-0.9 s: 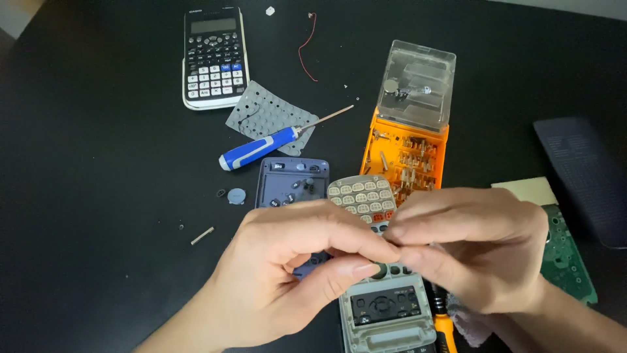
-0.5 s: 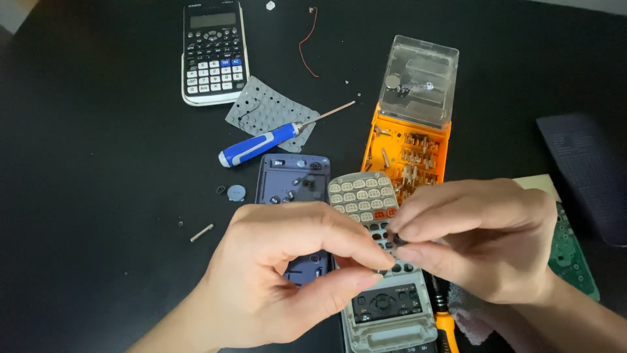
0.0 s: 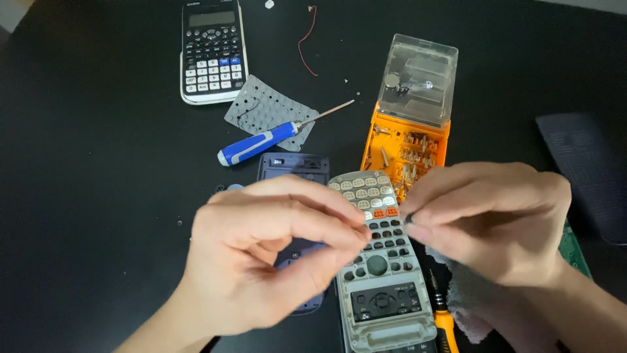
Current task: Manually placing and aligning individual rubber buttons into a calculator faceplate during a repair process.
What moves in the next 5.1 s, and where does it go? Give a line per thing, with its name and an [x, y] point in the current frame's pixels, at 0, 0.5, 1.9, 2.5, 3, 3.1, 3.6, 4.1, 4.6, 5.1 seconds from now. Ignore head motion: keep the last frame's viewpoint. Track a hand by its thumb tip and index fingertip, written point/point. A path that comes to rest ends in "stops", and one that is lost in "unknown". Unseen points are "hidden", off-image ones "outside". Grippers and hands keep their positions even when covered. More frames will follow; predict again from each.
gray calculator faceplate: [376, 260] [376, 260] [376, 260] [376, 260] [376, 260] [376, 260] [376, 260] [376, 260] [386, 254] [389, 253]
small black button: [409, 219] [400, 207] [400, 240] [394, 214] [385, 206] [385, 207] [380, 217] [375, 227] hidden hidden
small black button: [364, 238] [342, 213] [377, 243] [363, 218] [374, 228] [373, 227] [373, 225] hidden hidden hidden
left hand: [356, 249]/[360, 238] [340, 220]/[337, 200] [367, 243]/[377, 231] [359, 224]/[365, 216] [364, 234]/[376, 234] [368, 236]/[379, 232] [340, 239]/[363, 234] [341, 243]/[356, 242] [346, 221]/[357, 198] [340, 329]/[352, 163]
right hand: [414, 231]/[421, 220] [401, 219]/[407, 212] [407, 244]/[397, 229] [403, 224]/[399, 212] [384, 214]/[389, 208] [384, 215]/[389, 210] [380, 224]/[385, 221] [376, 224]/[381, 227] [379, 228]/[379, 227] [458, 292]/[402, 162]

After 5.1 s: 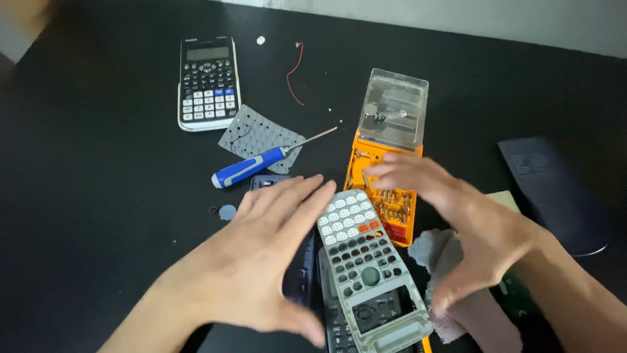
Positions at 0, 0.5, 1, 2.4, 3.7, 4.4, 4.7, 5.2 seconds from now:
gray calculator faceplate: [368, 268] [366, 269] [364, 256] [343, 233] stops
small black button: hidden hidden hidden hidden [324, 262] [411, 154] [389, 182] [369, 177]
left hand: [324, 341]/[332, 185] [354, 351]/[341, 193] [314, 277]/[292, 140] [279, 221]/[279, 219] [309, 275]/[276, 235] [273, 272]/[282, 252] [262, 257]/[274, 262] [266, 254]/[268, 249]
right hand: [427, 300]/[375, 184] outside/[354, 201] [396, 341]/[364, 185] [365, 316]/[356, 162] [333, 277]/[337, 254] [424, 163]/[422, 118] [405, 193]/[396, 185] [377, 181]/[378, 177]

